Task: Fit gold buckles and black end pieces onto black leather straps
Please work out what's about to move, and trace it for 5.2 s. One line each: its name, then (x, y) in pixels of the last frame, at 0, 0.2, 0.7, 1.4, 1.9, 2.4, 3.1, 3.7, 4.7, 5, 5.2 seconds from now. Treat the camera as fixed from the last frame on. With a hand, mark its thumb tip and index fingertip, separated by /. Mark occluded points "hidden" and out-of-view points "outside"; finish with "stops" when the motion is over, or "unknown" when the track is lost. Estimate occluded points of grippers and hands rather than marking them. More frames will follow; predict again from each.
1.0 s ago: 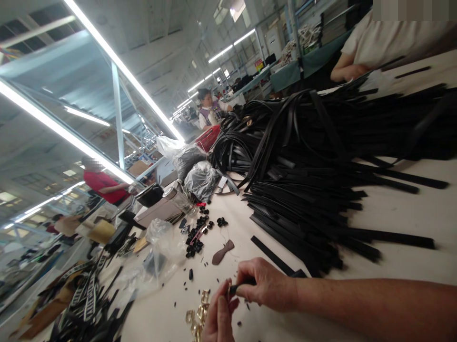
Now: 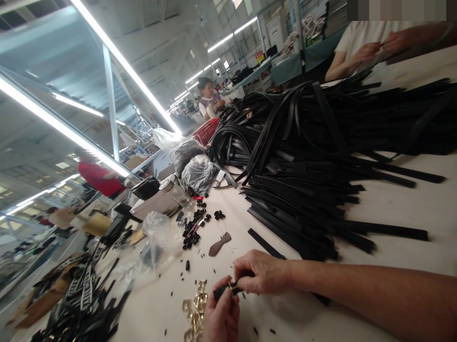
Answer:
short black leather strap: (236, 286) (237, 288) (232, 290) (235, 285) (238, 285) (235, 274) (239, 306) (231, 273) (225, 229) (226, 232) (227, 238)
gold buckle: (233, 286) (232, 289) (235, 290) (232, 288) (235, 289) (234, 274) (236, 298) (233, 284) (233, 243) (235, 246) (235, 251)
left hand: (231, 289)/(224, 280) (230, 288)/(225, 282) (237, 292)/(231, 292) (230, 289)/(226, 285) (232, 288)/(230, 288) (216, 289)/(220, 284) (238, 298)/(236, 304) (233, 289)/(232, 286) (189, 260)/(191, 258) (196, 244)/(196, 241) (202, 243)/(198, 247)
right hand: (245, 287)/(238, 288) (244, 292)/(239, 293) (239, 300)/(243, 292) (247, 289)/(241, 288) (244, 291)/(238, 289) (239, 276)/(240, 274) (238, 291)/(245, 288) (232, 299)/(234, 293) (232, 246)/(237, 252) (232, 247)/(237, 254) (234, 254)/(238, 260)

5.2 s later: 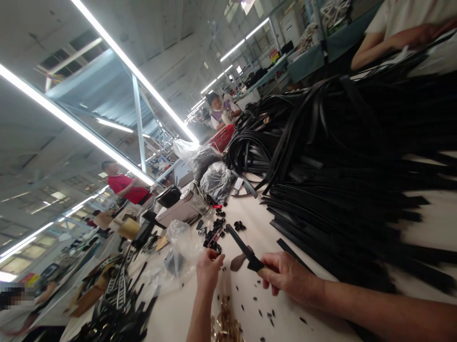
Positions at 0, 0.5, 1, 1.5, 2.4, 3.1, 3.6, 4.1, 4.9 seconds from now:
short black leather strap: (248, 254) (248, 290) (249, 296) (250, 304) (253, 310) (253, 311) (253, 306) (252, 304) (253, 299)
small black end piece: (216, 253) (241, 313) (249, 310) (255, 311) (257, 315) (256, 322) (260, 313) (261, 311) (263, 308)
left hand: (222, 257)/(218, 260) (248, 316)/(241, 316) (247, 314)/(241, 310) (257, 322)/(248, 311) (255, 321)/(248, 313) (255, 322)/(250, 317) (260, 321)/(255, 312) (261, 321)/(256, 313) (265, 315)/(261, 309)
right hand: (258, 273)/(263, 280) (261, 309)/(265, 315) (257, 316)/(263, 323) (269, 318)/(275, 331) (270, 323)/(274, 332) (267, 326)/(277, 336) (267, 318)/(274, 322) (273, 316)/(269, 329) (269, 313)/(262, 317)

